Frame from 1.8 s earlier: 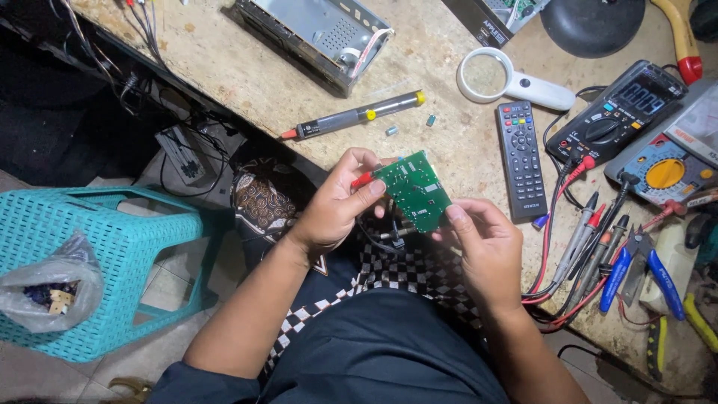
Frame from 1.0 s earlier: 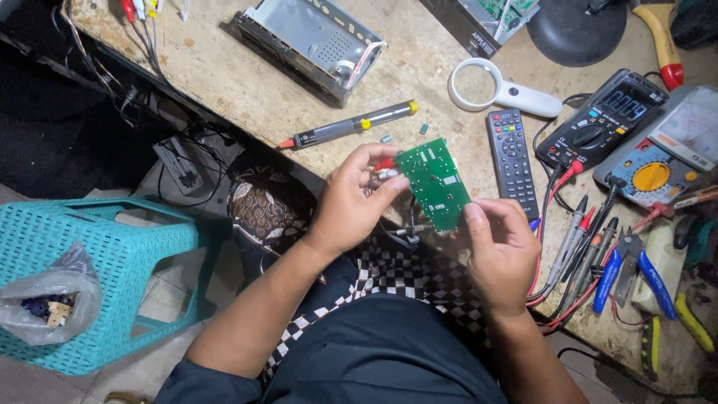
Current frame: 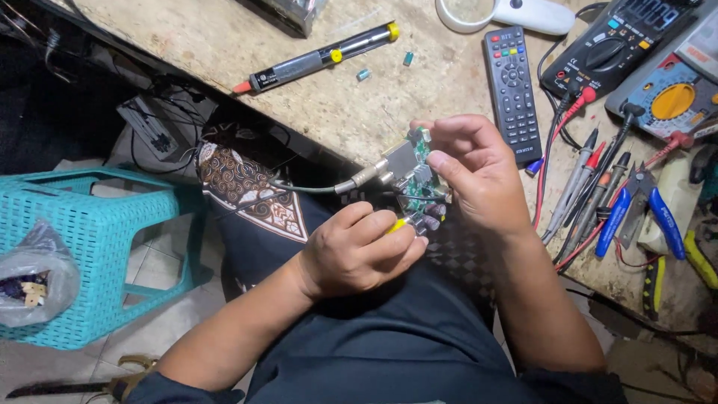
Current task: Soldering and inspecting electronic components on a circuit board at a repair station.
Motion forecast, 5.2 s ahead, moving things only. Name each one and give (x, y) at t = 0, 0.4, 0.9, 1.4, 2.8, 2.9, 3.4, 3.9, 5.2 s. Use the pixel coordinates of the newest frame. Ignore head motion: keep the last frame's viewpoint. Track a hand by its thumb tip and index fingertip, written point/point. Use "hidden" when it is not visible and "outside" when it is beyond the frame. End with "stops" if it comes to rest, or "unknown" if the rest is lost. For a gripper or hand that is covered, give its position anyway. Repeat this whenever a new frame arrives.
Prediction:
green circuit board with plugged-in cables: (417, 180) (419, 175) (423, 116) stops
grey-handled soldering iron: hidden hidden hidden hidden hidden hidden (535, 101) (514, 111) (508, 116)
left hand: (423, 239)/(420, 242) (409, 232)/(414, 236) (383, 124)/(360, 115) (175, 162)/(180, 161) (350, 113)/(346, 104) (358, 110)/(356, 99) (382, 107)/(379, 108) (382, 102)/(377, 105) (383, 99)/(378, 101)
right hand: (429, 155)/(440, 124) (440, 186)/(435, 121) (460, 140)/(470, 112) (461, 158)/(475, 134) unknown

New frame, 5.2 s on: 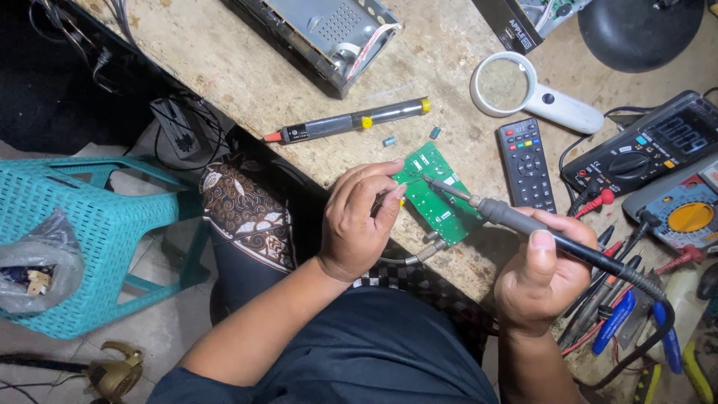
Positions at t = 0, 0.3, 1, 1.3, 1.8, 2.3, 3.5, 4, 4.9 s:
grey-handled soldering iron: (518, 221) (518, 221) (517, 222) (532, 225) (533, 225) (602, 246) outside hidden hidden
blue-handled cutters: (639, 314) (639, 314) (639, 314) (639, 314) (639, 314) (639, 314) (639, 314) (651, 312) (456, 240)
left hand: (400, 187)/(395, 189) (401, 188)/(394, 189) (404, 184)/(397, 189) (402, 184)/(395, 189) (401, 185)/(395, 186) (398, 196)/(391, 194) (297, 260)/(242, 249) (383, 204)/(388, 191) (413, 185)/(418, 181)
right hand: (542, 237)/(546, 219) (542, 237)/(544, 220) (540, 239)/(545, 222) (557, 243)/(560, 225) (560, 244)/(563, 226) (621, 281)/(637, 262) outside (619, 337)/(632, 335) (451, 268)/(476, 233)

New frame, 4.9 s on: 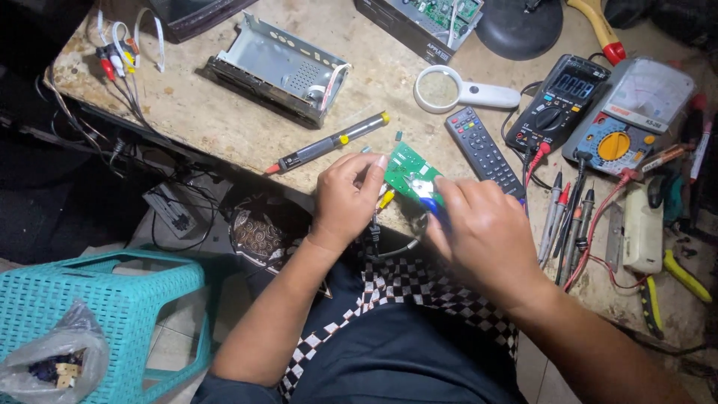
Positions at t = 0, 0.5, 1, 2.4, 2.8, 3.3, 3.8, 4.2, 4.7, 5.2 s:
blue-handled cutters: (429, 199) (415, 191) (418, 195) (430, 194) stops
left hand: (382, 162)/(386, 161) (385, 162)/(390, 159) (373, 156)/(369, 162) (378, 176)/(374, 172) (398, 186)/(395, 167) stops
right hand: (431, 219)/(440, 185) (418, 206)/(427, 174) (421, 209)/(428, 180) (428, 201)/(440, 171) (426, 198)/(437, 169) (425, 197)/(434, 169) (421, 199)/(435, 177) (426, 203)/(435, 176) stops

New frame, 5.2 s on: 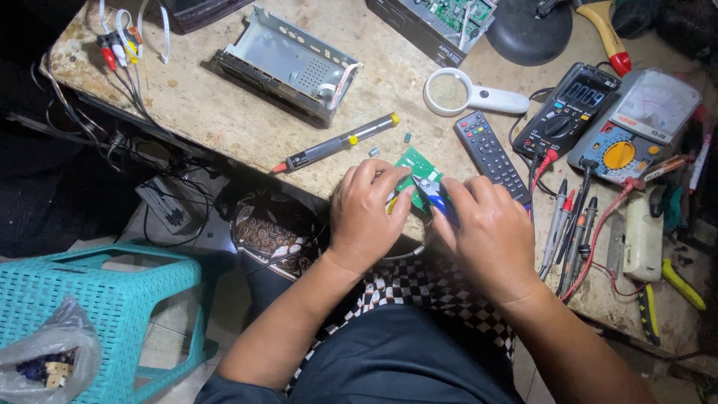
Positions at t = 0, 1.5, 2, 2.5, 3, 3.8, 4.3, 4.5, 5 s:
green circuit board with plugged-in cables: (420, 178) (421, 183) (433, 192) (428, 191) (415, 183) (409, 180) (412, 176) (413, 171) (418, 168)
blue-handled cutters: (433, 196) (452, 194) (606, 217) (620, 220) stops
white magnifying glass: (471, 95) (471, 95) (471, 95) (459, 94) (453, 187) (461, 193) (460, 195) stops
left hand: (409, 188)/(406, 172) (413, 191)/(402, 159) (430, 223)/(396, 160) (390, 192)/(384, 165) (382, 185)/(377, 167) (374, 185)/(372, 170) (376, 182)/(368, 172) (381, 183)/(371, 178) (396, 188)/(385, 185)
right hand: (435, 211)/(448, 184) (443, 200)/(457, 173) (586, 216)/(622, 196) (493, 104)/(482, 97) (476, 206)/(465, 163) (474, 203)/(477, 176) (473, 211)/(477, 177) stops

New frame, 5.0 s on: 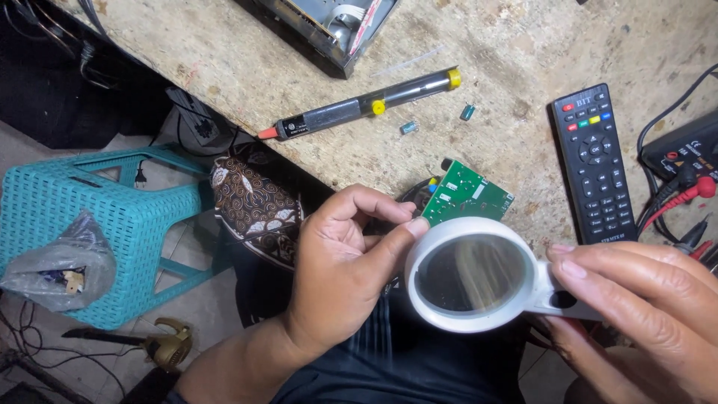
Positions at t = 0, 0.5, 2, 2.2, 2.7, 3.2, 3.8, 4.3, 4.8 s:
green circuit board with plugged-in cables: (464, 202) (461, 201) (441, 195) (425, 215) (497, 252) (495, 253) (489, 248) (480, 241) (479, 246)
white magnifying glass: (522, 281) (529, 293) (495, 276) (589, 228) (619, 217) (659, 290) outside outside outside
left hand: (421, 224)/(405, 217) (414, 224)/(398, 217) (383, 219)/(370, 217) (385, 264)/(359, 260) (501, 333)/(477, 309) (516, 324)/(519, 311) (505, 325)/(493, 279) (467, 337)/(466, 315) (340, 200)/(323, 165)
right hand: (529, 299)/(561, 260) (532, 314)/(572, 275) (514, 302)/(542, 256) (582, 267)/(665, 196) (603, 250)/(674, 178) (626, 315)/(694, 290) outside outside (464, 328)/(541, 248)

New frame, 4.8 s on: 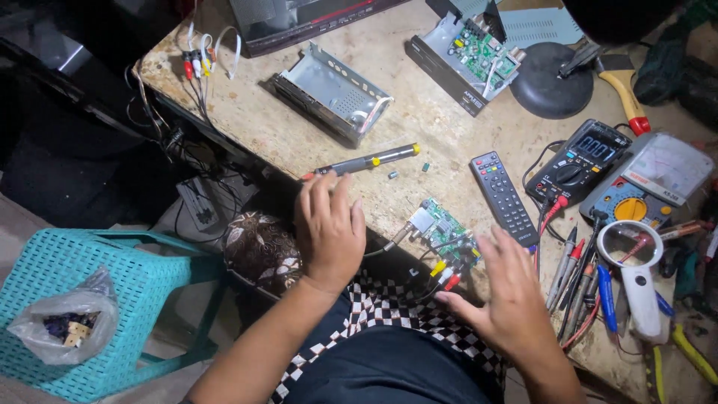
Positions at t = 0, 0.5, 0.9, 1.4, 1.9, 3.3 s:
green circuit board with plugged-in cables: (444, 235) (452, 254) (466, 295) (484, 313) (476, 333) (415, 194)
desoldering pump with yellow buttons and orange tip: (363, 163) (362, 148) (367, 149) (362, 153) (365, 155) (420, 124)
left hand: (360, 203)/(352, 180) (417, 198)/(381, 160) (442, 192)/(405, 152) (456, 186)/(440, 142) (460, 199)/(471, 170) (407, 124)/(400, 127)
right hand: (444, 296)/(479, 230) (459, 288)/(483, 245) (474, 331)/(496, 298) (503, 353)/(523, 321) (506, 383)/(521, 346) (454, 260)/(461, 236)

